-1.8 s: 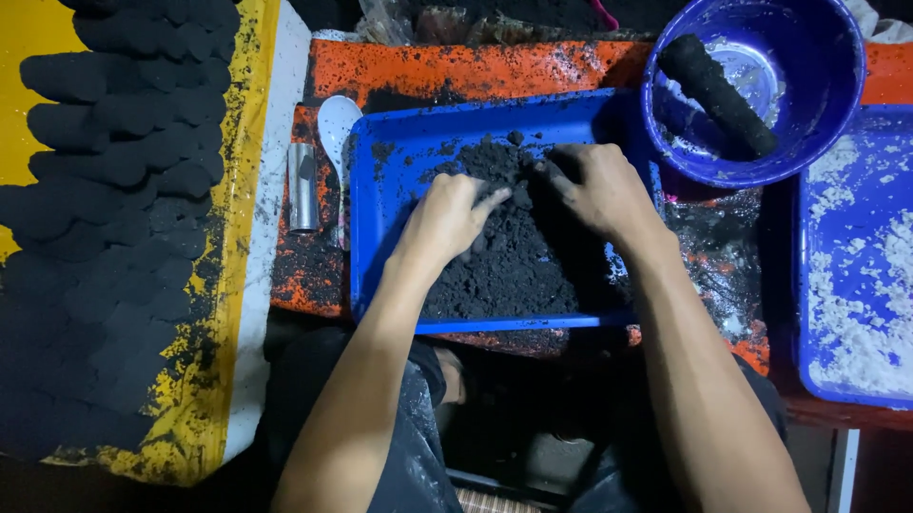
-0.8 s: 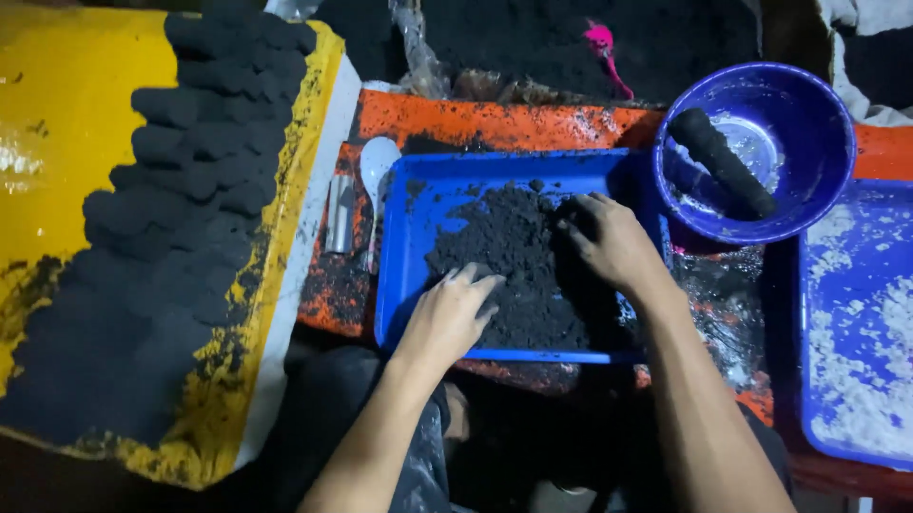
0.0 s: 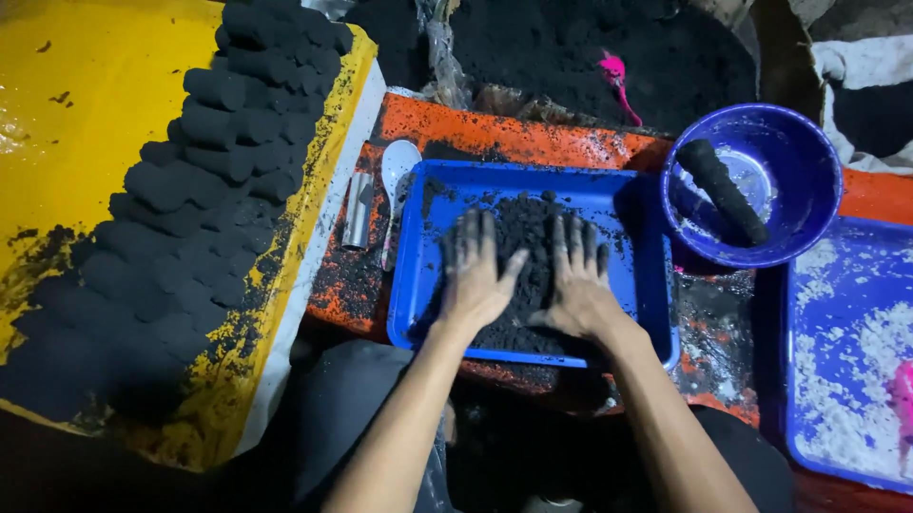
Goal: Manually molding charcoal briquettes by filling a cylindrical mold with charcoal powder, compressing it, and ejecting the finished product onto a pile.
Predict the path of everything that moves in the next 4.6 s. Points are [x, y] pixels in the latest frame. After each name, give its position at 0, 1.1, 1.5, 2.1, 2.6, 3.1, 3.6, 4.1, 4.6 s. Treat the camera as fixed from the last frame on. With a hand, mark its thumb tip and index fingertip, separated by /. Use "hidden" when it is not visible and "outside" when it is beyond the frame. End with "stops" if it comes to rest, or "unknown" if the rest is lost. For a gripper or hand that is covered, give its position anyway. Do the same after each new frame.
left hand: [525, 245]/[491, 211] [537, 213]/[546, 209] [560, 221]/[550, 186] [544, 254]/[543, 199] [548, 262]/[549, 218] [556, 221]/[535, 233] [529, 200]/[530, 211] [557, 215]/[533, 199] [508, 210]/[502, 215]
right hand: [534, 316]/[545, 233] [517, 265]/[514, 224] [540, 226]/[542, 206] [561, 197]/[539, 211] [547, 216]/[536, 235] [578, 225]/[581, 215] [564, 218]/[563, 209] [546, 249]/[549, 197] [516, 228]/[530, 211]

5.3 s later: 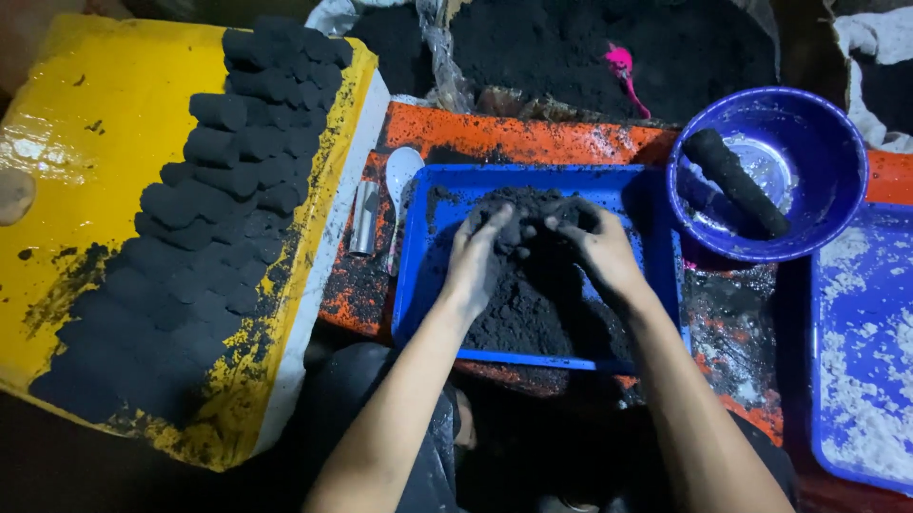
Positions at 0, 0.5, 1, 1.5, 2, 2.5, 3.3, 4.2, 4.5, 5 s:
metal cylindrical mold: [364, 218] [364, 218] [364, 218] [364, 218] [364, 218] [364, 218] [364, 218] [364, 218] [367, 209] [373, 190]
left hand: [496, 217]/[478, 221] [522, 222]/[523, 263] [535, 242]/[528, 247] [512, 219]/[511, 250] [522, 238]/[519, 245] [517, 250]/[527, 233] [510, 257]/[511, 230] [469, 214]/[456, 223] [421, 211]/[405, 185] [382, 214]/[354, 171]
right hand: [545, 217]/[545, 216] [542, 238]/[541, 235] [556, 234]/[558, 215] [548, 245]/[567, 265] [567, 240]/[570, 241] [559, 238]/[555, 217] [564, 226]/[570, 202] [544, 248]/[547, 183] [544, 251]/[547, 185] [551, 247]/[559, 196]

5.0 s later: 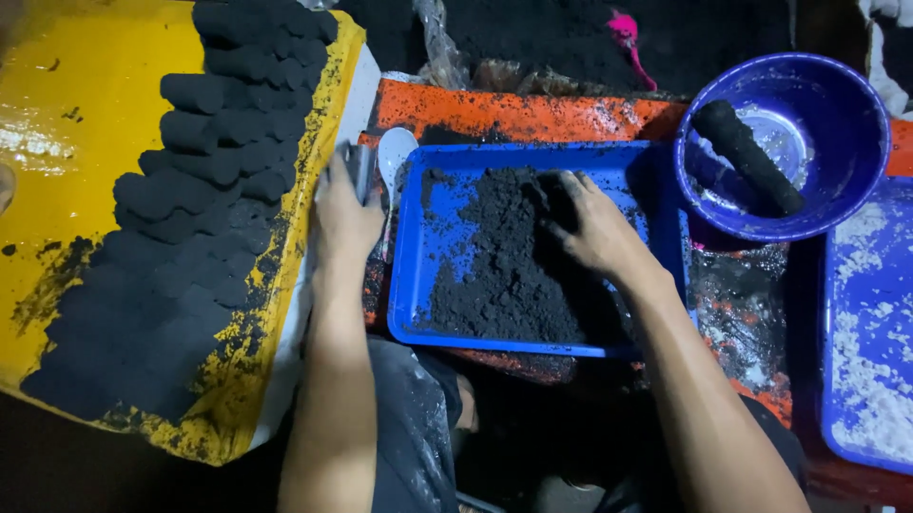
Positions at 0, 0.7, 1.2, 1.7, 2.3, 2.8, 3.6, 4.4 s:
metal cylindrical mold: [359, 171] [417, 180] [444, 176] [432, 173] [415, 173] [454, 214] [462, 226] [462, 221]
left hand: [371, 196]/[340, 150] [440, 199]/[390, 158] [464, 195]/[423, 152] [406, 146]/[421, 162] [441, 189]/[435, 175] [491, 201]/[479, 211] [499, 216]/[487, 224] [503, 210]/[489, 216]
right hand: [548, 227]/[557, 173] [542, 226]/[554, 171] [499, 267]/[499, 221] [505, 264]/[504, 221] [513, 268]/[516, 210] [516, 256]/[510, 228] [566, 222]/[572, 219] [562, 261]/[537, 210]

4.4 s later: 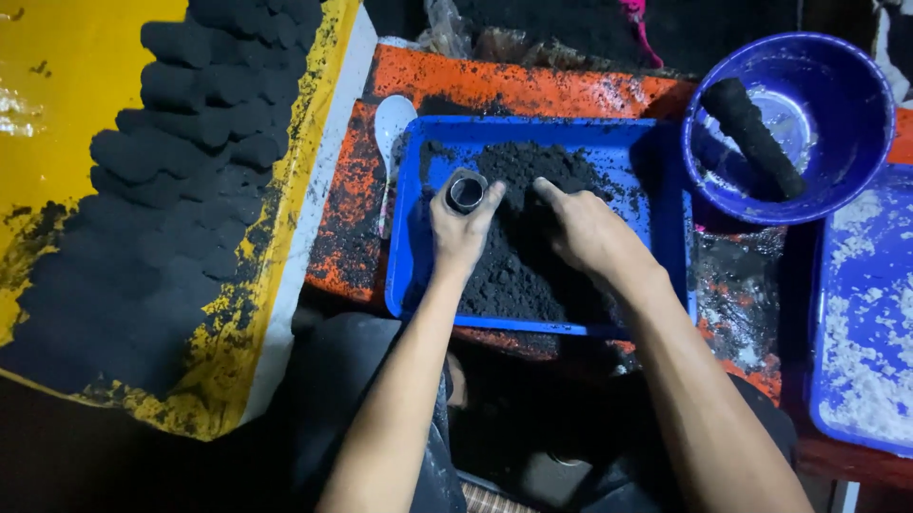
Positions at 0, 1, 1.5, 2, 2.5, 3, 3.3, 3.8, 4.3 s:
right hand: [565, 239]/[540, 187] [580, 216]/[573, 191] [511, 266]/[522, 182] [550, 217]/[546, 183] [530, 227]/[521, 200] [521, 241]/[510, 210] [538, 223]/[535, 180] [540, 226]/[526, 191] [574, 231]/[596, 167]

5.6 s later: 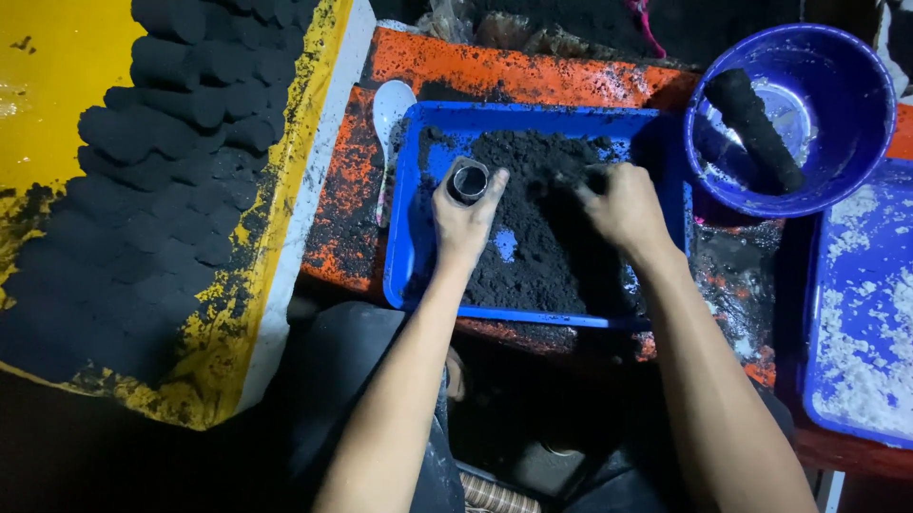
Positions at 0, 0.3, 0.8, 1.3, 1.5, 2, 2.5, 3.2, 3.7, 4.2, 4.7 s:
metal cylindrical mold: [469, 182] [469, 185] [473, 184] [474, 179] [475, 183] [470, 178] [478, 179] [440, 201] [439, 198] [455, 208] [446, 202]
left hand: [511, 174]/[494, 178] [512, 171]/[495, 177] [515, 174]/[498, 183] [514, 169]/[496, 176] [515, 171]/[499, 178] [512, 170]/[495, 174] [515, 173]/[500, 176] [469, 217]/[430, 175] [459, 218]/[427, 179] [473, 227]/[454, 186] [464, 219]/[443, 185]
right hand: [584, 197]/[586, 184] [537, 269]/[533, 158] [543, 197]/[547, 161] [532, 286]/[525, 183] [533, 218]/[517, 191] [549, 209]/[565, 155] [610, 280]/[620, 215] [553, 275]/[542, 213] [566, 303]/[541, 250] [558, 276]/[556, 252] [500, 264]/[495, 218]

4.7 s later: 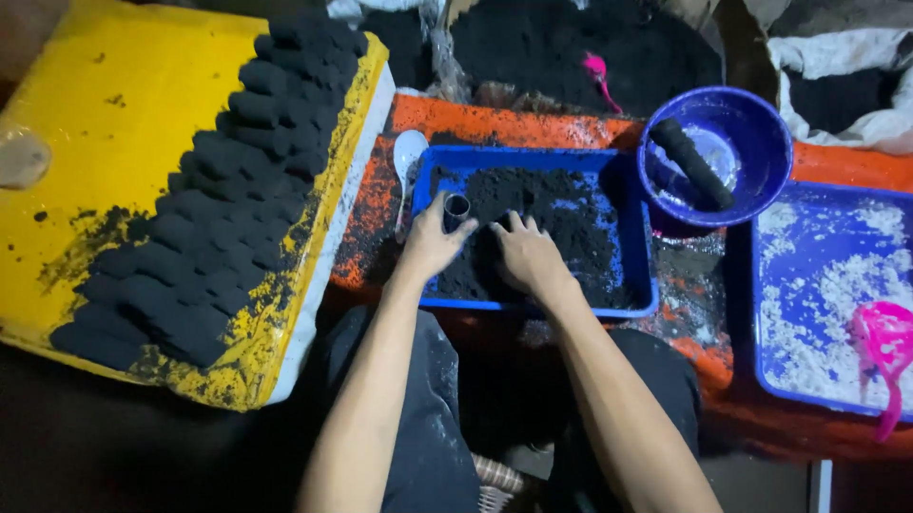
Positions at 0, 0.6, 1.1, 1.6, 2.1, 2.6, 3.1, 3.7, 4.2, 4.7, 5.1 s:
metal cylindrical mold: [456, 211] [459, 213] [458, 208] [466, 211] [490, 216] [487, 214] [477, 212] stops
left hand: [471, 223]/[453, 199] [471, 225]/[459, 201] [482, 221]/[462, 197] [484, 223]/[466, 200] [492, 237]/[478, 201] [496, 234]/[489, 223] [488, 236]/[474, 229] [488, 232]/[469, 231] [479, 239]/[470, 229] [481, 239]/[470, 228] [485, 232]/[472, 227]
right hand: [499, 265]/[494, 229] [481, 283]/[491, 223] [515, 290]/[497, 249] [538, 267]/[536, 244] [517, 166]/[509, 169] [515, 173]/[527, 169] [499, 279]/[509, 230] [527, 225]/[526, 214] [508, 183]/[503, 172] [505, 288]/[487, 253] [563, 260]/[563, 256]

